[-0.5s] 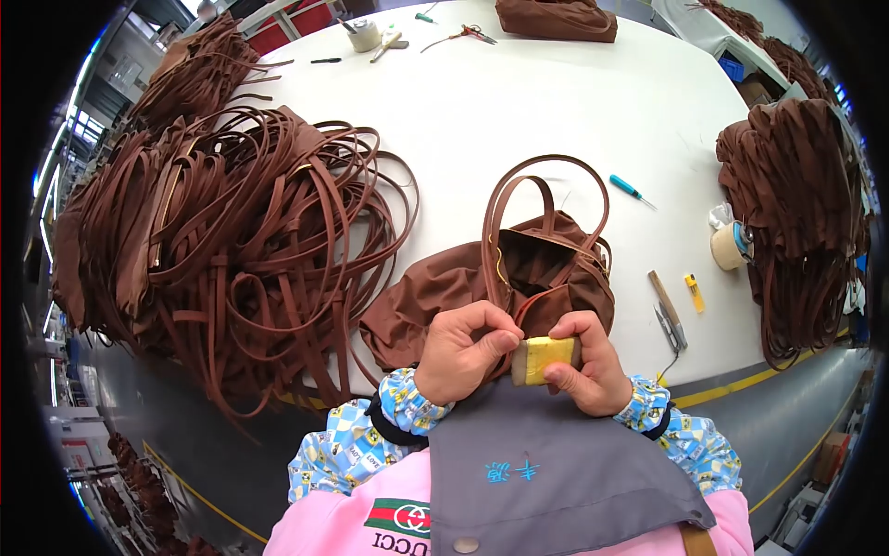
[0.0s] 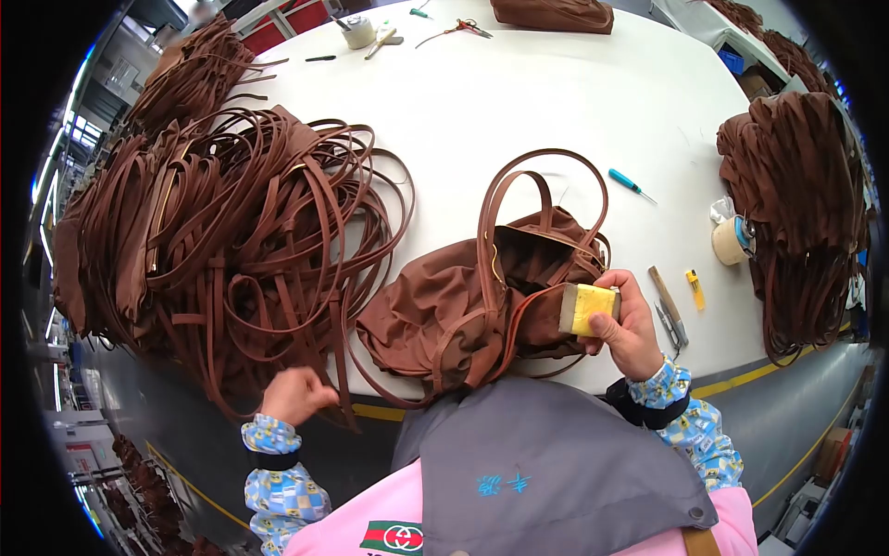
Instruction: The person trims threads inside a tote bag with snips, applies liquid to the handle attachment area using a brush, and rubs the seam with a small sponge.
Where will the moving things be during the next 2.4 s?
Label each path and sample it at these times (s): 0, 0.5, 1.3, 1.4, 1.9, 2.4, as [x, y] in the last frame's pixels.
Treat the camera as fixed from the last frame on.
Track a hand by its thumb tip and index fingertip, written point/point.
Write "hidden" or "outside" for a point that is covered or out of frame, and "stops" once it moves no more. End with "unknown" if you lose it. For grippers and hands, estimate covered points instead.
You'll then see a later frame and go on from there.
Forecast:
small yellow and gray sponge: [589, 310] [553, 312] [519, 288] [525, 270] [529, 288] [527, 303]
left hand: [327, 391]/[316, 389] [497, 296]/[512, 274] [490, 307]/[490, 297] [492, 306]/[491, 298] [492, 301]/[493, 294] [496, 300]/[497, 294]
right hand: [594, 314]/[598, 286] [550, 318]/[556, 289] [515, 298]/[523, 269] [523, 277]/[535, 250] [531, 295]/[527, 272] [524, 309]/[525, 293]

